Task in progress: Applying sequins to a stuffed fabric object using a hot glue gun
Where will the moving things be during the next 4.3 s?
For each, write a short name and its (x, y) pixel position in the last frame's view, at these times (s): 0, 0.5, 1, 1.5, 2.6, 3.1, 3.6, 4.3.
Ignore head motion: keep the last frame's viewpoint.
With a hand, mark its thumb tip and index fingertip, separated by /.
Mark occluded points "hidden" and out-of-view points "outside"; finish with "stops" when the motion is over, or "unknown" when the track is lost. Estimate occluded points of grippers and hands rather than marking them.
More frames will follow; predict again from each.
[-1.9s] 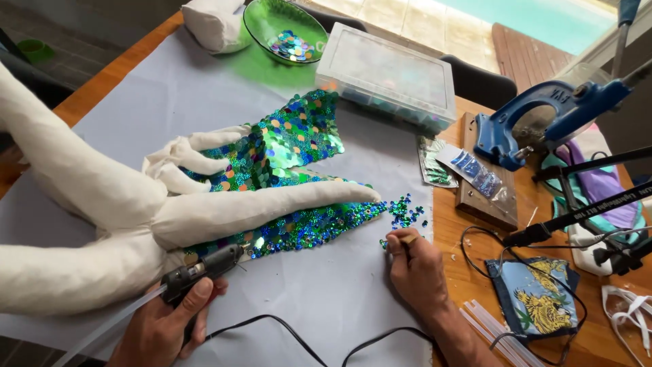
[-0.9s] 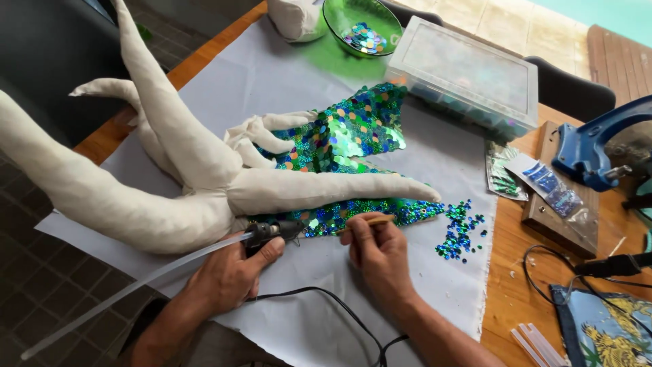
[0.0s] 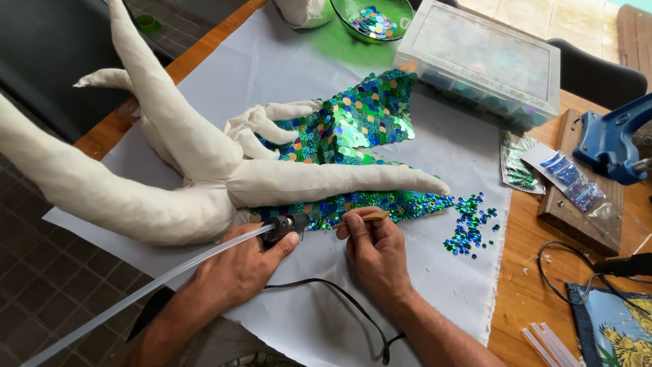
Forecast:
black hot glue gun: (284, 226) (276, 229) (260, 236) (258, 235) (248, 244) (245, 240) (248, 239) (259, 236)
wooden-handled needle pick: (368, 216) (362, 217) (337, 221) (337, 223) (510, 246) (507, 259) (503, 251) (429, 236)
left hand: (295, 232)/(280, 242) (285, 237)/(272, 241) (264, 246)/(271, 250) (267, 246)/(267, 261) (253, 254)/(265, 238) (252, 250)/(270, 252) (253, 247)/(272, 250) (266, 247)/(265, 250)
right hand: (351, 216)/(345, 222) (343, 219)/(337, 222) (321, 221)/(316, 216) (320, 223)/(314, 217) (494, 235)/(481, 233) (493, 246)/(482, 250) (484, 244)/(477, 246) (409, 231)/(399, 233)

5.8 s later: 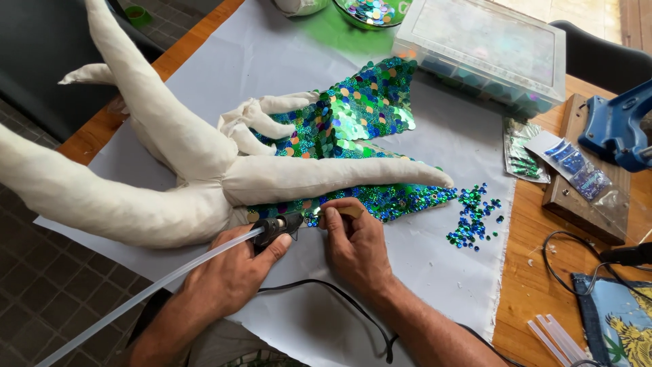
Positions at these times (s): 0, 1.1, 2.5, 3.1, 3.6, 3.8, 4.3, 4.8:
black hot glue gun: (276, 227) (255, 239) (246, 242) (247, 242) (246, 242) (246, 242) stops
wooden-handled needle pick: (344, 211) (328, 215) (504, 251) (504, 248) (499, 243) (497, 239) (491, 239) (481, 240)
left hand: (288, 235)/(277, 243) (258, 251)/(264, 247) (251, 251)/(251, 279) (252, 251)/(254, 274) (252, 252)/(256, 270) (252, 250)/(258, 268) (252, 250)/(256, 270) (254, 247)/(263, 262)
right hand: (330, 210)/(324, 211) (316, 217)/(309, 214) (486, 242)/(474, 246) (482, 241)/(472, 242) (478, 236)/(472, 237) (476, 234)/(473, 236) (470, 234)/(469, 234) (458, 232)/(450, 234)

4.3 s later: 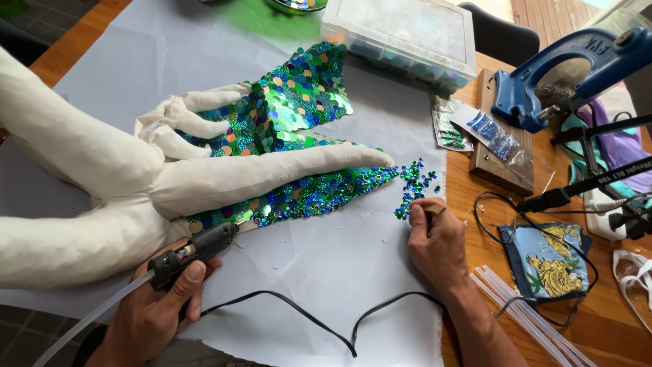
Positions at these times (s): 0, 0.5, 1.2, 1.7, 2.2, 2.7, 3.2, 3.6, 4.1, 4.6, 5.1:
black hot glue gun: (193, 254) (193, 250) (217, 243) (225, 236) (215, 241) (199, 250) (195, 251) (194, 252) (196, 251) (198, 249) (206, 245)
wooden-handled needle pick: (432, 209) (424, 211) (306, 204) (308, 203) (293, 207) (277, 214) (282, 211) (418, 210) (437, 215) (436, 207) (390, 212)
left hand: (199, 262)/(207, 283) (201, 259)/(213, 273) (229, 250)/(217, 250) (240, 240)/(216, 255) (227, 248)/(213, 248) (207, 259)/(215, 259) (203, 260)/(220, 257) (203, 261)/(220, 259) (203, 261)/(210, 241) (205, 258)/(206, 241) (214, 252)/(204, 278)
right hand: (414, 208)/(413, 208) (403, 208)/(397, 210) (287, 206)/(282, 210) (289, 205)/(284, 209) (279, 210)/(273, 211) (264, 218)/(257, 216) (268, 212)/(261, 218) (404, 206)/(398, 209) (421, 209)/(413, 214) (417, 203)/(412, 211) (372, 210)/(365, 214)

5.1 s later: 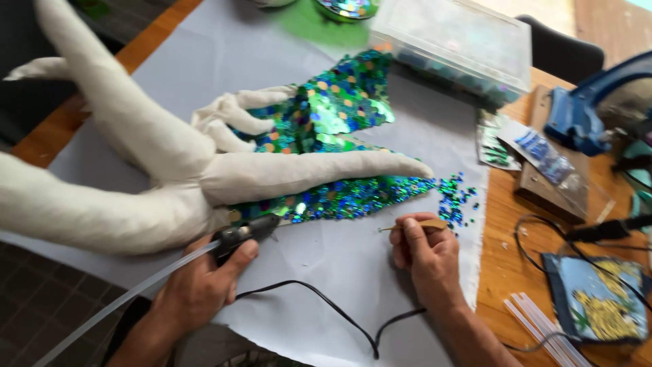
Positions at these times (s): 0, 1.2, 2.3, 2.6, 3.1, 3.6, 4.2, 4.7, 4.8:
black hot glue gun: (244, 236) (263, 231) (233, 244) (232, 241) (228, 244) (232, 247) (228, 241) (246, 239) (250, 239)
wooden-handled needle pick: (426, 224) (366, 208) (314, 218) (336, 210) (501, 237) (498, 242) (502, 234) (377, 218) (361, 211)
left hand: (252, 243)/(239, 266) (278, 240)/(249, 257) (236, 256)/(250, 244) (237, 253)/(256, 252) (233, 255)/(254, 252) (237, 257)/(260, 259) (234, 250)/(256, 255) (253, 248)/(242, 256) (256, 247)/(245, 250)
right hand: (407, 220)/(399, 224) (348, 207)/(342, 212) (301, 221)/(293, 222) (320, 210)/(312, 214) (486, 228)/(476, 233) (484, 234)/(473, 237) (484, 225)/(475, 232) (358, 216)/(355, 220) (345, 208)/(338, 217)

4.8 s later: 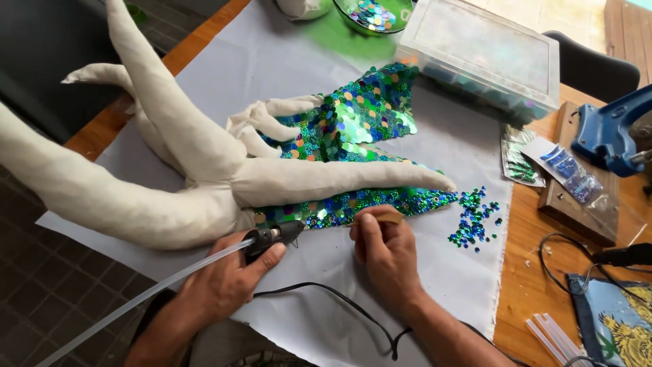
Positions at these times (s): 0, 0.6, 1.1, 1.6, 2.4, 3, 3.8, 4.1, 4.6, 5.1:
black hot glue gun: (272, 239) (265, 241) (264, 239) (266, 239) (267, 234) (277, 228) (258, 235) (244, 240) stops
wooden-handled needle pick: (382, 217) (441, 242) (432, 242) (435, 233) (397, 222) (379, 215) (352, 215) (332, 214) (330, 217) (420, 226)
left hand: (279, 246)/(267, 249) (273, 249)/(243, 293) (272, 249)/(240, 299) (274, 248)/(257, 261) (276, 245)/(259, 256) (289, 235)/(273, 245) (264, 247)/(266, 265) (249, 254)/(267, 256) stops
right hand: (366, 214)/(358, 221) (426, 239)/(419, 240) (417, 240)/(413, 238) (418, 229)/(411, 241) (377, 219)/(373, 226) (363, 212)/(355, 219) (336, 215)/(329, 220) (320, 215)/(313, 214) (317, 219)/(310, 218) (401, 223)/(393, 220)

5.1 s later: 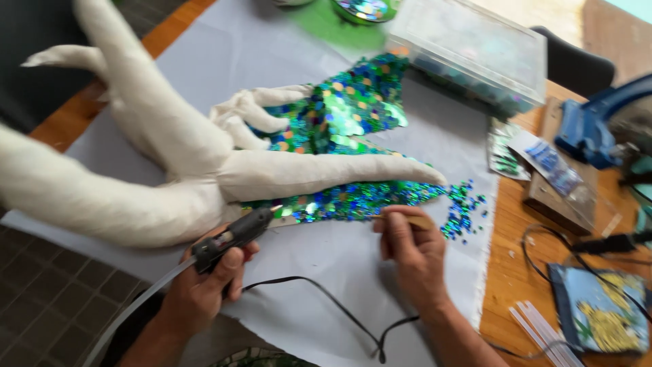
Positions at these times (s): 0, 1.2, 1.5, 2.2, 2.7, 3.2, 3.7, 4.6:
black hot glue gun: (231, 239) (231, 236) (234, 233) (261, 227) (266, 227) (263, 228) (234, 239) (234, 239)
wooden-handled needle pick: (413, 219) (489, 229) (478, 229) (373, 213) (372, 211) (370, 213) (320, 209) (335, 207)
left hand: (236, 251)/(255, 251) (237, 248)/(259, 249) (239, 243)/(257, 256) (273, 237)/(259, 240) (280, 235)/(262, 252) (275, 237)/(259, 245) (239, 251)/(256, 249) (240, 253)/(255, 251)
right hand: (394, 216)/(386, 213) (468, 222)/(458, 225) (457, 223)/(447, 224) (355, 209)/(348, 213) (355, 209)/(347, 212) (353, 210)/(346, 214) (306, 209)/(299, 211) (318, 206)/(310, 206)

